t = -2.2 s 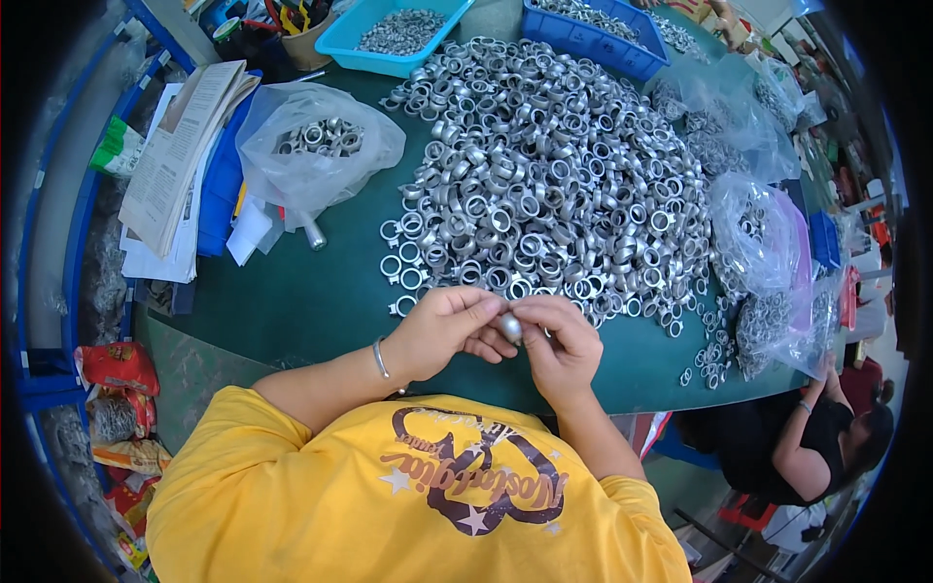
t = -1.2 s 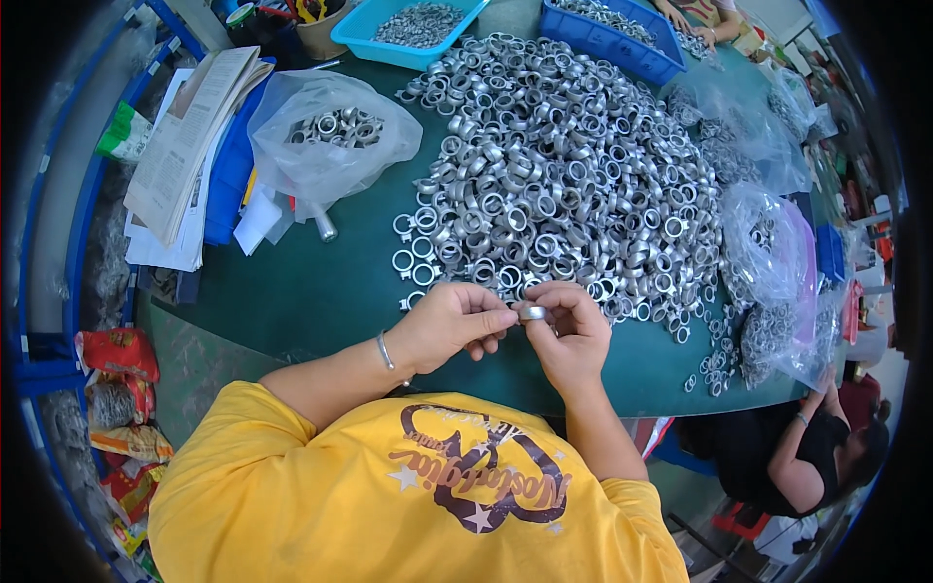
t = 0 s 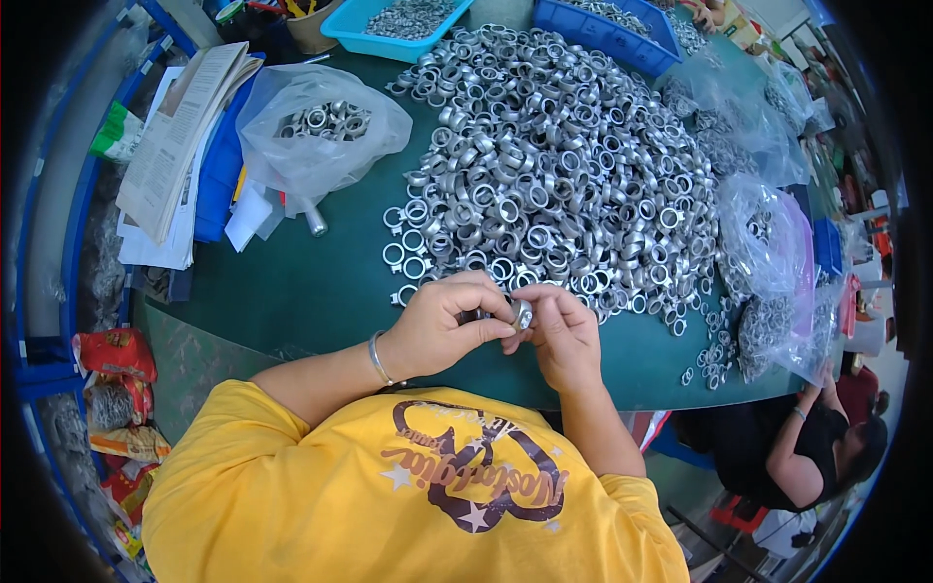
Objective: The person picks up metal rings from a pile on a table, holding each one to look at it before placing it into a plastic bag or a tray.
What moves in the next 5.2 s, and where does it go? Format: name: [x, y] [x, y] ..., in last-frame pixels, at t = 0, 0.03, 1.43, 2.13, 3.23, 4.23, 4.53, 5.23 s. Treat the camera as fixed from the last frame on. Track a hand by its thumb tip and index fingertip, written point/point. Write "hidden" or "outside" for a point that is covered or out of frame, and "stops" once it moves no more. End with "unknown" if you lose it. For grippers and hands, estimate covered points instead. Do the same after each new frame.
silver metal ring: [469, 315] [470, 315] [465, 315] [455, 316] [486, 334] [470, 324] [482, 340] hidden
silver metal ring: hidden hidden hidden [482, 293] [517, 305] [524, 320] [528, 314] [480, 329]
left hand: [507, 327]/[508, 320] [508, 329]/[509, 322] [473, 291]/[477, 293] [468, 287]/[465, 291] [505, 304]/[508, 311] [506, 334]/[508, 323] [498, 299]/[509, 320] [497, 306]/[501, 308]
right hand: [540, 302]/[519, 292] [540, 303]/[519, 293] [514, 294]/[525, 289] [493, 320]/[502, 303] [510, 324]/[522, 292] [538, 315]/[533, 299] [526, 334]/[542, 314] [537, 266]/[544, 259]

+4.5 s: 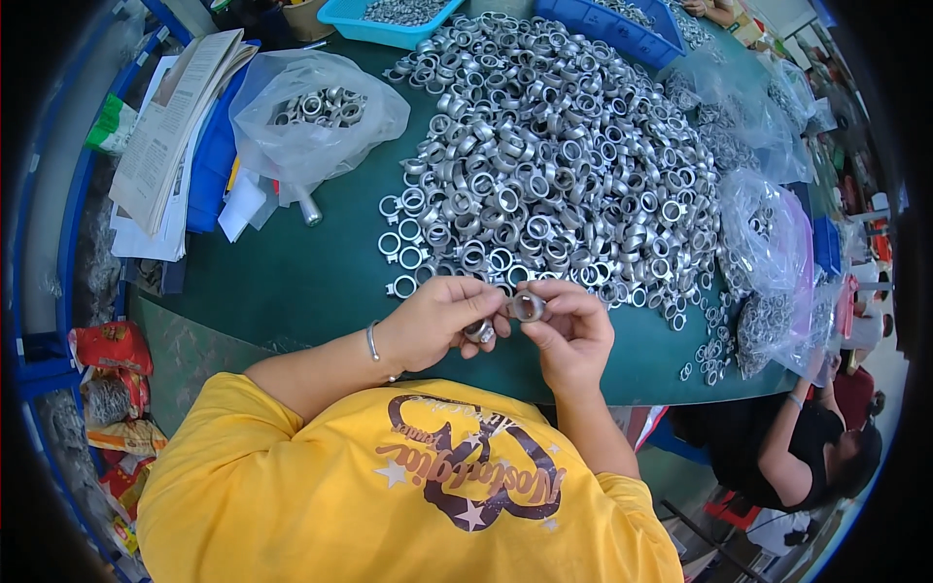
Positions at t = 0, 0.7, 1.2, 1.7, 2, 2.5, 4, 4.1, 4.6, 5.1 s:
silver metal ring: [526, 306] [476, 320] [464, 302] [467, 301] [464, 302] [451, 297] [471, 315] [469, 313] [458, 302] [467, 317]
silver metal ring: hidden hidden [515, 291] [521, 299] [520, 302] [725, 234] hidden hidden hidden hidden
silver metal ring: hidden hidden hidden hidden hidden hidden [515, 306] [519, 307] [530, 309] [495, 311]
left hand: [495, 290]/[506, 312] [494, 297]/[498, 299] [499, 308]/[504, 300] [504, 314]/[503, 297] [502, 315]/[501, 298] [489, 311]/[489, 299] [502, 329]/[504, 315] [503, 328]/[504, 312] [500, 310]/[504, 299] [480, 282]/[502, 286]
right hand: [524, 326]/[540, 306] [535, 256]/[542, 249] [512, 311]/[517, 298] [520, 310]/[537, 300] [525, 309]/[542, 298] [730, 246]/[738, 234] [517, 321]/[518, 289] [518, 323]/[522, 289] [527, 319]/[553, 303] [527, 335]/[531, 329]

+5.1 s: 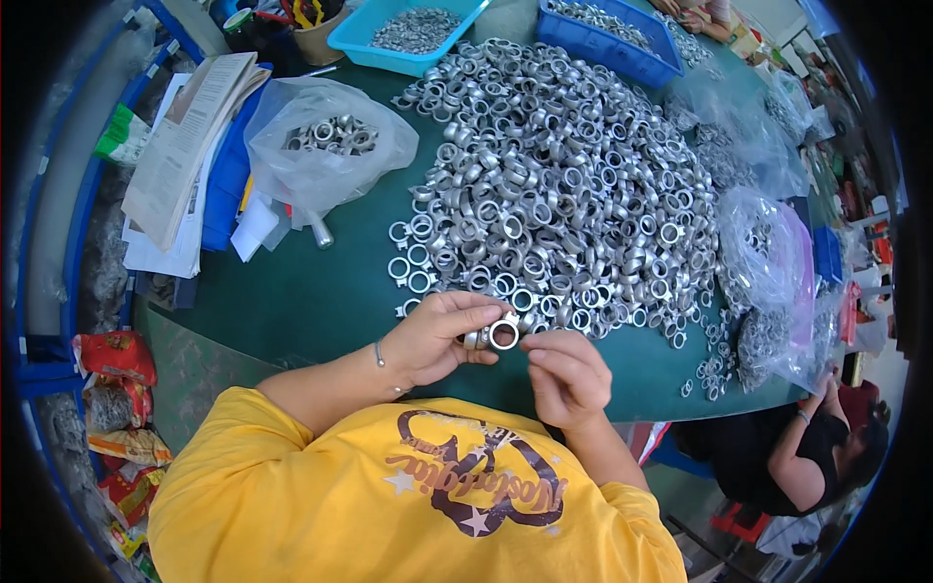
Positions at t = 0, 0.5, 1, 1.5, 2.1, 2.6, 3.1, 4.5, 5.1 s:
silver metal ring: [503, 334] [353, 138] hidden hidden hidden hidden hidden hidden hidden
silver metal ring: hidden hidden [530, 288] [529, 315] [533, 333] [534, 333] [515, 326] hidden [465, 309]
silver metal ring: hidden hidden hidden hidden hidden hidden hidden [518, 318] [729, 257]
left hand: [489, 306]/[509, 310] [340, 117]/[347, 110] [478, 251]/[481, 241] [517, 334]/[518, 321] [520, 350]/[523, 340] [515, 342]/[517, 329] [503, 308]/[518, 312] [506, 318]/[510, 320] [496, 319]/[492, 306]
right hand: [533, 357]/[537, 351] [562, 327]/[566, 322] [537, 287]/[542, 279] [537, 322]/[544, 318] [557, 319]/[535, 311] [545, 337]/[545, 313] [519, 345]/[535, 330] [524, 314]/[528, 306] [737, 264]/[744, 250]

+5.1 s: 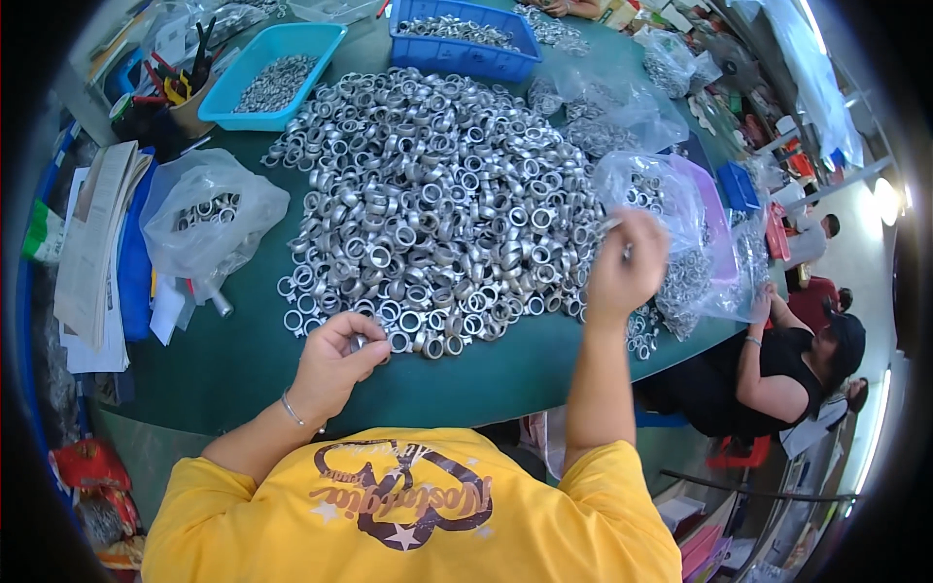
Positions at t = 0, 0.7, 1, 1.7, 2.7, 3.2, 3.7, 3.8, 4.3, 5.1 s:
silver metal ring: hidden [437, 292] [413, 328] [416, 346] [426, 341] [391, 358] [376, 344] [376, 346] [380, 354] [362, 348]
silver metal ring: hidden hidden hidden hidden hidden hidden [413, 331] [412, 334] [418, 341] [567, 237]
left hand: [388, 346]/[381, 335] [394, 350]/[393, 342] [403, 349]/[405, 343] [403, 363]/[405, 353] [400, 348]/[405, 349] [386, 336]/[402, 338] [404, 341]/[409, 338] [406, 345]/[408, 339] [409, 360]/[408, 354] [395, 352]/[388, 336]
right hand: [618, 229]/[619, 213] [443, 300]/[453, 292] [418, 346]/[429, 334] [436, 328]/[419, 323] [428, 359]/[432, 330] [452, 268]/[457, 254] [418, 344]/[421, 331] [416, 347]/[417, 335] [432, 331]/[425, 323] [553, 252]/[564, 247]

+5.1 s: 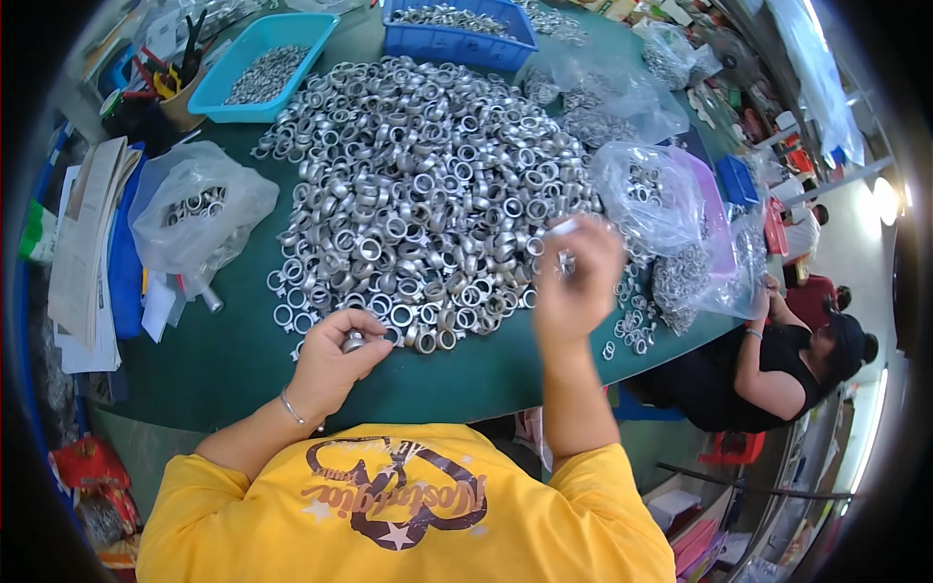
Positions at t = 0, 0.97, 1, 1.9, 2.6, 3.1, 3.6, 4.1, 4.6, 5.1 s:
silver metal ring: [353, 343] [366, 339] [365, 341] [371, 363] [366, 350] [355, 336] [359, 347] [356, 351] [353, 350] hidden
silver metal ring: hidden hidden hidden hidden [424, 274] [403, 300] [401, 322] [399, 333] [414, 336] [318, 309]
left hand: [387, 346]/[380, 330] [399, 340]/[401, 334] [397, 341]/[399, 335] [404, 366]/[400, 353] [395, 351]/[388, 341] [390, 338]/[387, 321] [391, 349]/[390, 336] [393, 354]/[391, 343] [391, 353]/[383, 347] [302, 273]/[320, 279]
right hand: [548, 244]/[560, 239] [414, 340]/[418, 331] [413, 343]/[417, 334] [429, 328]/[419, 318] [420, 275]/[428, 268] [418, 297]/[417, 285] [405, 341]/[410, 304] [411, 337]/[414, 315] [429, 349]/[424, 316] [402, 291]/[402, 276]

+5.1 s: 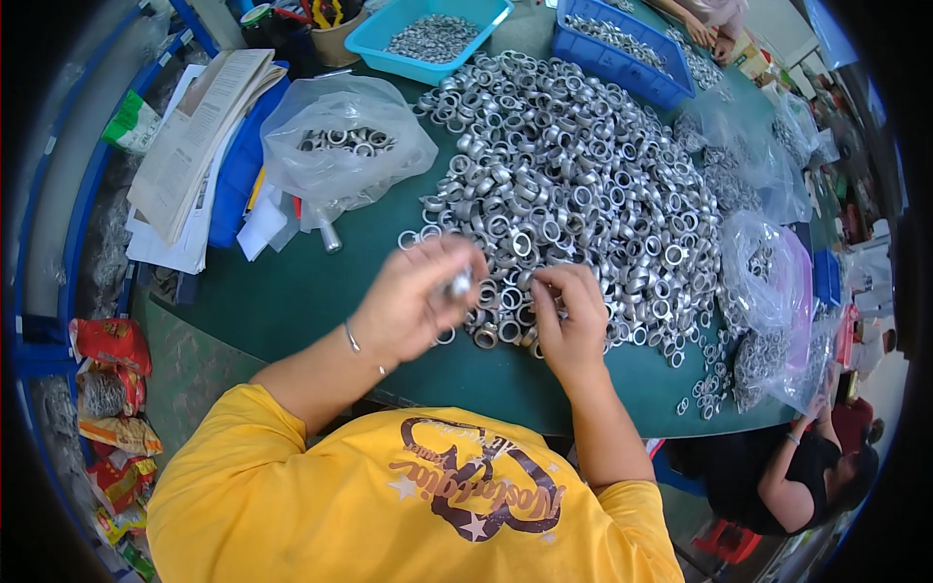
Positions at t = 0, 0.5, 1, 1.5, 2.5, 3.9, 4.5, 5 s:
silver metal ring: [531, 281] [523, 274] [521, 306] [525, 327] hidden hidden hidden hidden
silver metal ring: hidden hidden hidden hidden [533, 287] [532, 344] [528, 339] [504, 314]
left hand: [454, 244]/[470, 255] [361, 112]/[364, 104] [508, 324]/[511, 312] [513, 344]/[511, 334] unknown
right hand: [535, 290]/[542, 277] [526, 291]/[530, 284] [525, 324]/[529, 318] [549, 313]/[526, 302] [545, 289]/[556, 284] [553, 335]/[546, 318] [531, 356]/[543, 333] [546, 276]/[541, 264]

